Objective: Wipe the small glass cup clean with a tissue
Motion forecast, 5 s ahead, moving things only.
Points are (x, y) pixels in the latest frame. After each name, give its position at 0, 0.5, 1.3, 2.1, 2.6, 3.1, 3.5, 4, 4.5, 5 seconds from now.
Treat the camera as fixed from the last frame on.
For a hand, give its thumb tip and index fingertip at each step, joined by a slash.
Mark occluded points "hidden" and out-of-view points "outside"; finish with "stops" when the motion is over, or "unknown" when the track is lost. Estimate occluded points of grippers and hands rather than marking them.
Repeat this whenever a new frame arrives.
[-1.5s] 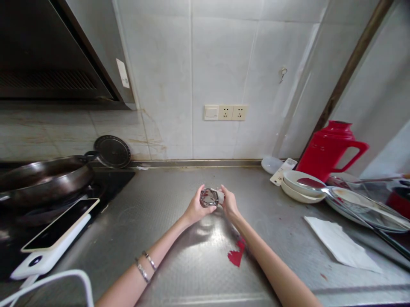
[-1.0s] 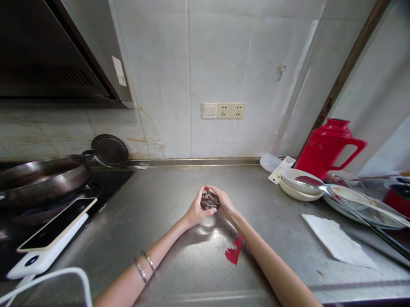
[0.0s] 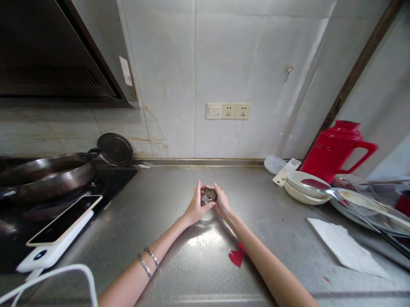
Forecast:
left hand: (213, 203)/(201, 181) (213, 203)/(197, 183) (215, 205)/(203, 189) (216, 210)/(210, 191) (211, 200)/(201, 187) (216, 204)/(207, 189) (219, 207)/(211, 191) (216, 203)/(205, 189) (219, 208)/(212, 189) (215, 204)/(201, 189)
right hand: (214, 184)/(206, 188) (215, 185)/(207, 187) (217, 185)/(208, 187) (222, 184)/(211, 190) (220, 184)/(208, 187) (220, 185)/(213, 188) (219, 184)/(210, 187) (217, 187)/(209, 186) (219, 186)/(211, 187) (217, 190)/(210, 187)

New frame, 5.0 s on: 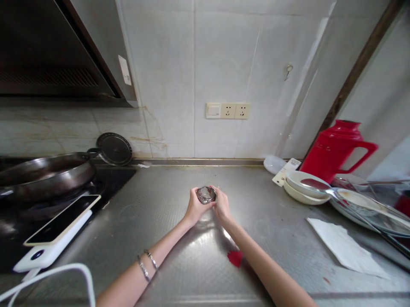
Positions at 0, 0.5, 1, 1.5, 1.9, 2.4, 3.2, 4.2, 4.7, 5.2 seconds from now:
left hand: (214, 203)/(200, 189) (215, 204)/(208, 187) (217, 209)/(205, 187) (215, 208)/(207, 190) (213, 200)/(199, 188) (218, 213)/(210, 193) (219, 206)/(203, 186) (216, 205)/(200, 189) (218, 211)/(209, 191) (212, 199)/(198, 189)
right hand: (216, 190)/(209, 187) (218, 188)/(210, 187) (217, 187)/(210, 187) (218, 183)/(208, 189) (214, 186)/(205, 188) (220, 182)/(208, 189) (219, 183)/(210, 186) (216, 186)/(205, 189) (219, 182)/(208, 189) (216, 185)/(206, 186)

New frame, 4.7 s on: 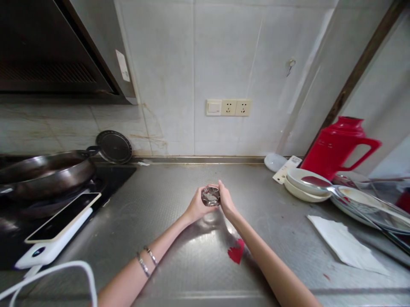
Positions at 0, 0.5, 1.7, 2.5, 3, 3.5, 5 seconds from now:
small clear glass cup: (210, 196) (202, 190) (205, 191) (204, 190) (213, 195) (205, 192) (199, 187)
small folded white tissue: hidden (213, 187) (216, 198) (214, 184) (220, 186) (215, 186) (211, 184)
left hand: (218, 208)/(209, 189) (212, 197)/(198, 186) (213, 197)/(199, 185) (213, 198)/(199, 188) (218, 207)/(208, 184) (212, 201)/(202, 185) (207, 195)/(197, 180)
right hand: (219, 180)/(208, 187) (216, 183)/(206, 184) (215, 185)/(208, 187) (216, 183)/(209, 182) (221, 183)/(215, 185) (216, 185)/(209, 186) (208, 192)/(201, 188)

